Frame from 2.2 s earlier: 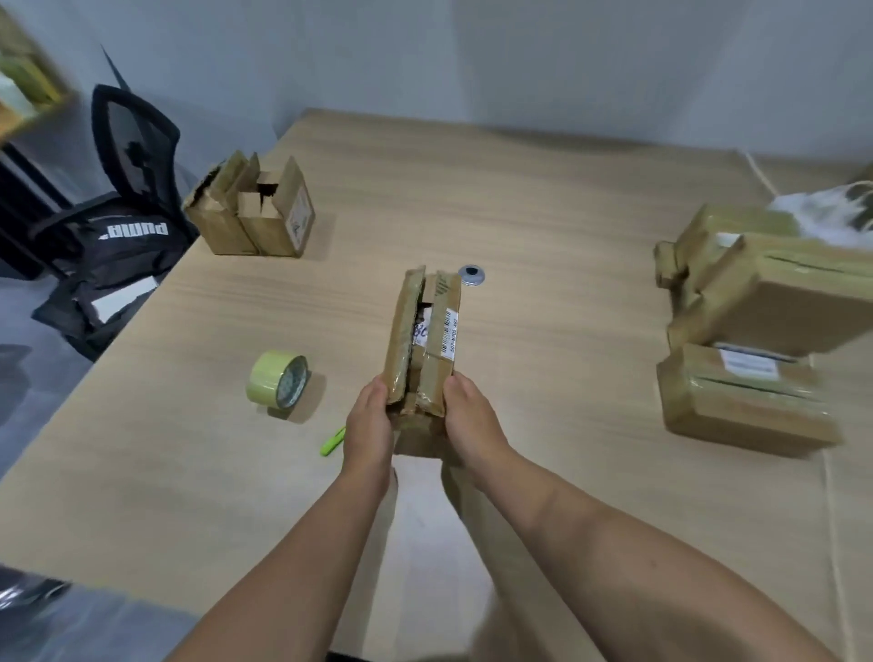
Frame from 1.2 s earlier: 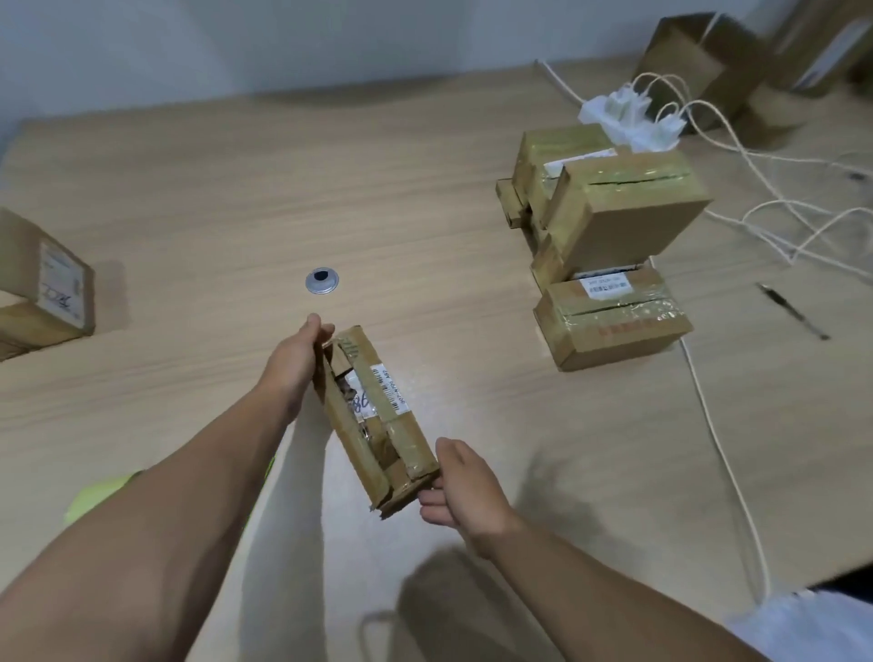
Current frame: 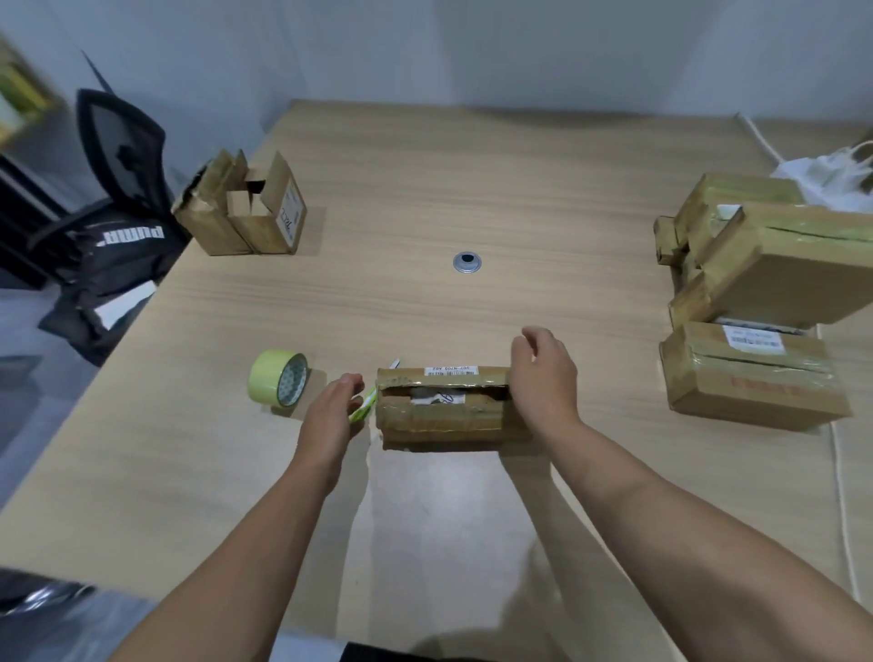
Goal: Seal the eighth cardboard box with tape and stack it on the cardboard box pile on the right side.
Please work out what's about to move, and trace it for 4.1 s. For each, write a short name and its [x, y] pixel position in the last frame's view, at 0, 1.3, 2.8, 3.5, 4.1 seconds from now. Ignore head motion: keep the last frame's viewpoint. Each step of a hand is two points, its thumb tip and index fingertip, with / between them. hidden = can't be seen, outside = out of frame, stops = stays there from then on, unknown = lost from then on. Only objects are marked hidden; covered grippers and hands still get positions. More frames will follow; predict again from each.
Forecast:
long narrow cardboard box: [450, 407] [459, 399] [459, 399] [467, 425] [497, 431]
yellow-green tape roll: [278, 379] [284, 386] [290, 384] [376, 406] [464, 425]
left hand: [347, 379]/[366, 378] [280, 340]/[285, 359] [287, 347]/[295, 348] [400, 360]/[403, 375] [506, 396]/[507, 412]
right hand: [526, 337]/[522, 328] [313, 362]/[304, 367] [301, 323]/[315, 301] [477, 409]/[482, 392] [519, 416]/[537, 398]

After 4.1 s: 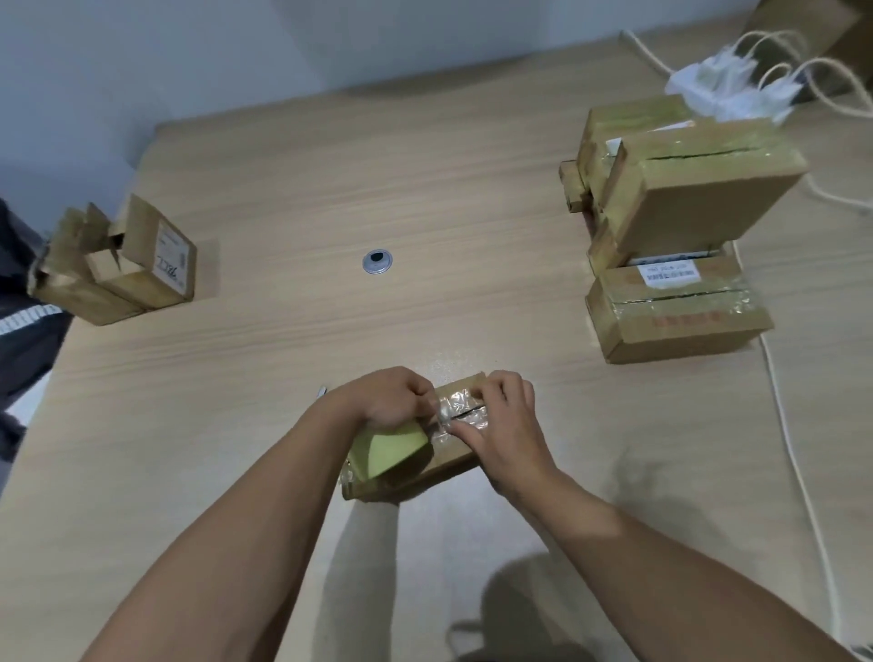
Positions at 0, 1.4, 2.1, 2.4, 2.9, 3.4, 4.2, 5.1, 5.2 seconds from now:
long narrow cardboard box: [434, 440] [454, 458] [451, 457] [453, 459] [445, 466] [425, 469] [433, 455] stops
yellow-green tape roll: [390, 449] [454, 421] [457, 422] [456, 423] [460, 423] [466, 414] [419, 431] [396, 451] [382, 448]
left hand: [428, 406]/[431, 423] [492, 390]/[472, 397] [493, 394]/[474, 397] [499, 390]/[474, 393] [497, 393]/[485, 398] [475, 392]/[464, 401] [422, 413]/[399, 434] [393, 444]/[372, 462] [386, 436]/[362, 453]
right hand: [451, 420]/[467, 394] [508, 394]/[500, 395] [507, 389]/[524, 404] [531, 391]/[530, 387] [508, 392]/[489, 381] [499, 384]/[487, 376] [477, 376]/[467, 387] [461, 379]/[465, 398] [462, 379]/[466, 399]

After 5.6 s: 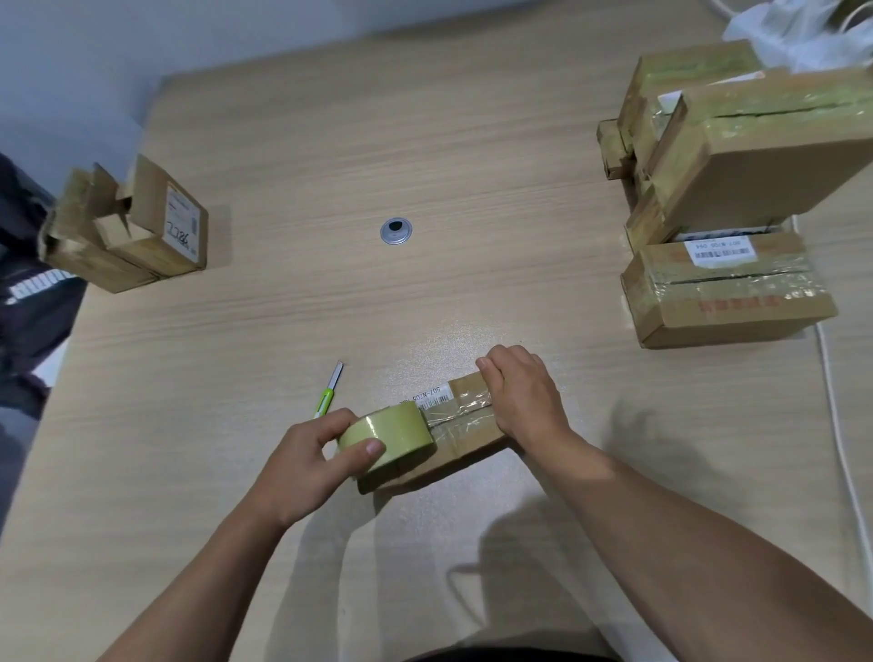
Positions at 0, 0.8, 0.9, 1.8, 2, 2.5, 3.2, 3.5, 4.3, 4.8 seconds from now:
long narrow cardboard box: [447, 434] [436, 432] [432, 432] [426, 433] [425, 436] [427, 435] [425, 434] [425, 434] [420, 404] [412, 399]
yellow-green tape roll: [386, 442] [343, 453] [319, 458] [314, 481] [316, 487] [311, 488] [325, 482] [328, 479] [274, 424] [278, 406]
left hand: [376, 441]/[358, 453] [337, 442]/[326, 447] [329, 444]/[311, 450] [341, 433]/[345, 414] [340, 437]/[352, 427] [347, 446]/[356, 425] [350, 456]/[350, 431] [351, 452]/[338, 428] [247, 417]/[277, 399] [237, 411]/[298, 384]
right hand: [485, 361]/[490, 380] [486, 359]/[491, 381] [487, 360]/[492, 382] [487, 359]/[490, 379] [487, 357]/[492, 381] [488, 360]/[492, 379] [484, 359]/[487, 379] [488, 360]/[485, 380] [504, 358]/[489, 375] [492, 357]/[481, 377]

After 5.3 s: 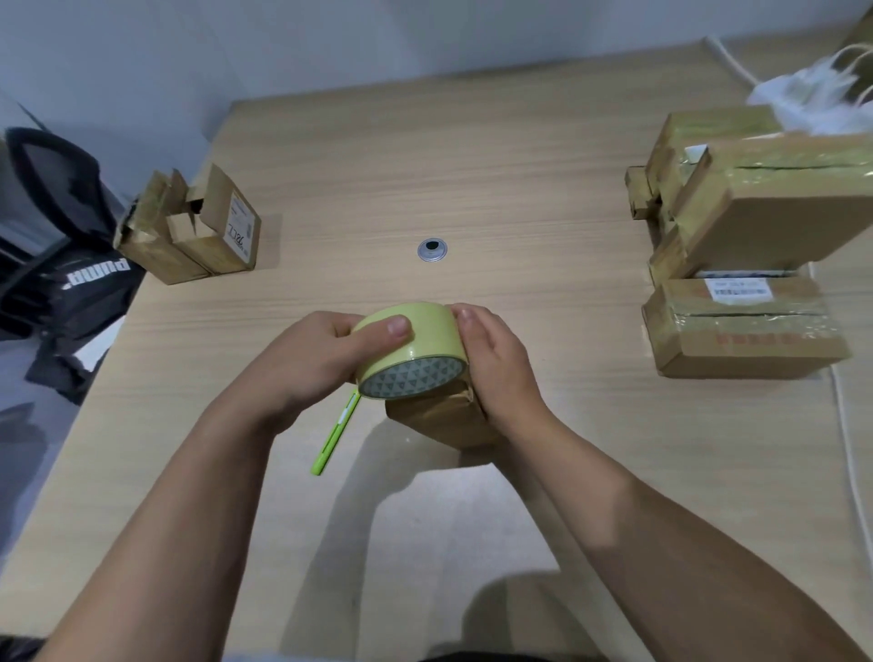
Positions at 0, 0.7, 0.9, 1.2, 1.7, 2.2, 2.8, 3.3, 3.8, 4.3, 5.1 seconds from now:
long narrow cardboard box: [443, 410] [460, 410] [470, 411] [461, 412] [462, 390] [461, 392] [466, 392] [470, 401] [476, 393] [489, 420] [483, 419]
yellow-green tape roll: [408, 351] [455, 339] [469, 344] [454, 342] [399, 353] [349, 393] [382, 405] [397, 407] [439, 368] [528, 371] [478, 393]
left hand: [407, 318]/[399, 362] [455, 309]/[445, 333] [466, 328]/[449, 349] [462, 322]/[437, 339] [414, 327]/[382, 346] [386, 365]/[349, 379] [409, 377]/[388, 390] [430, 378]/[411, 384] [429, 353]/[428, 368] [533, 366]/[514, 376] [496, 389]/[468, 394]
right hand: [461, 308]/[439, 312] [459, 331]/[448, 330] [475, 320]/[458, 335] [470, 318]/[450, 327] [482, 311]/[480, 347] [482, 316]/[481, 351] [489, 317]/[476, 346] [455, 320]/[471, 339] [516, 311]/[510, 318] [554, 338]/[547, 346] [548, 367]/[543, 356]

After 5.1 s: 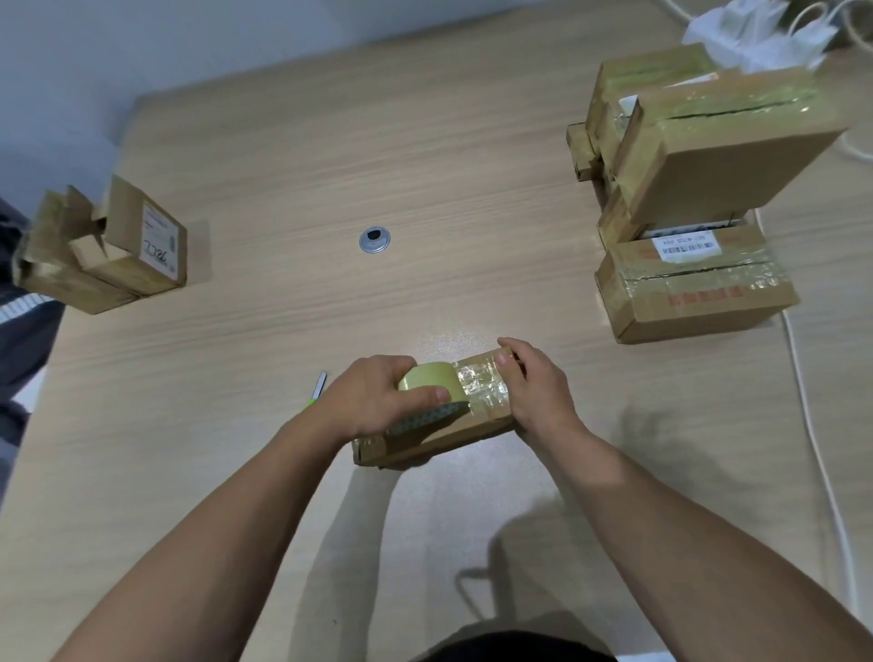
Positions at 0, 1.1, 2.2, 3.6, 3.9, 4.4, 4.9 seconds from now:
long narrow cardboard box: [443, 416] [435, 423] [424, 418] [450, 422] [459, 423] [474, 426] [473, 425]
yellow-green tape roll: [428, 396] [398, 400] [308, 449] [338, 458] [353, 457] [357, 463] [345, 470]
left hand: [446, 389]/[419, 398] [410, 383]/[383, 402] [345, 418]/[306, 443] [347, 444]/[334, 453] [358, 442]/[350, 452] [367, 447]/[367, 444] [297, 416]/[291, 400]
right hand: [502, 354]/[498, 341] [465, 349]/[469, 365] [462, 350]/[470, 367] [435, 375]/[447, 398] [449, 367]/[460, 399] [472, 360]/[478, 396] [474, 360]/[476, 395]

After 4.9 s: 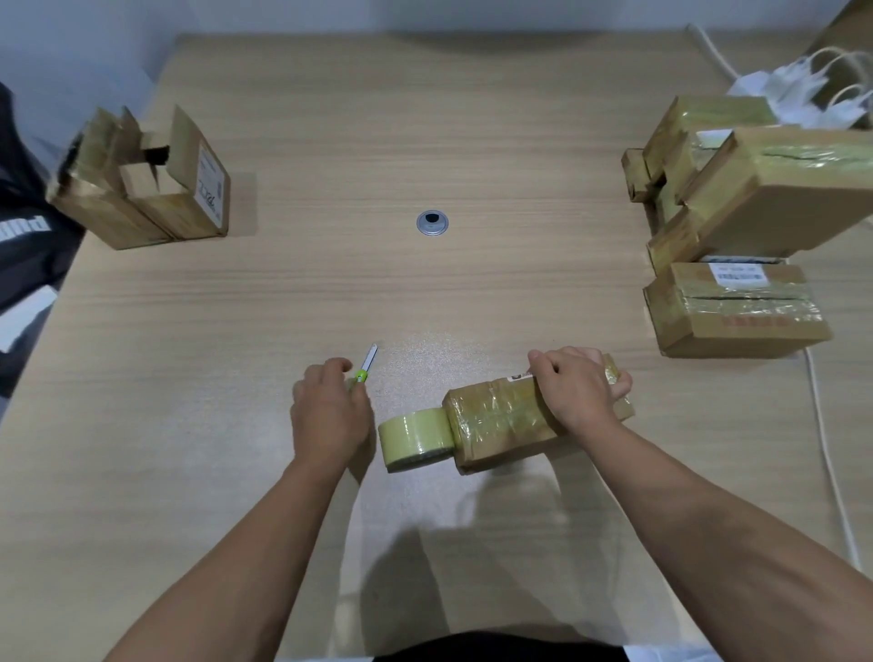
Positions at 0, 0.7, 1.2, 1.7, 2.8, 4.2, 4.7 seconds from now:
yellow-green tape roll: [416, 440] [416, 440] [416, 440] [416, 440] [419, 440] [405, 447] [380, 437]
green utility knife: [360, 378] [379, 402] [392, 394] [398, 380] hidden hidden hidden
left hand: [356, 383]/[348, 366] [386, 403]/[385, 395] [404, 386]/[404, 388] [411, 382]/[410, 376] [442, 423]/[445, 411] [401, 398]/[410, 400] [370, 422]/[383, 396]
right hand: [542, 350]/[535, 385] [540, 353]/[533, 386] [540, 353]/[532, 389] [541, 352]/[534, 388] [542, 352]/[537, 389] [421, 388]/[419, 388] [389, 379]/[392, 391]

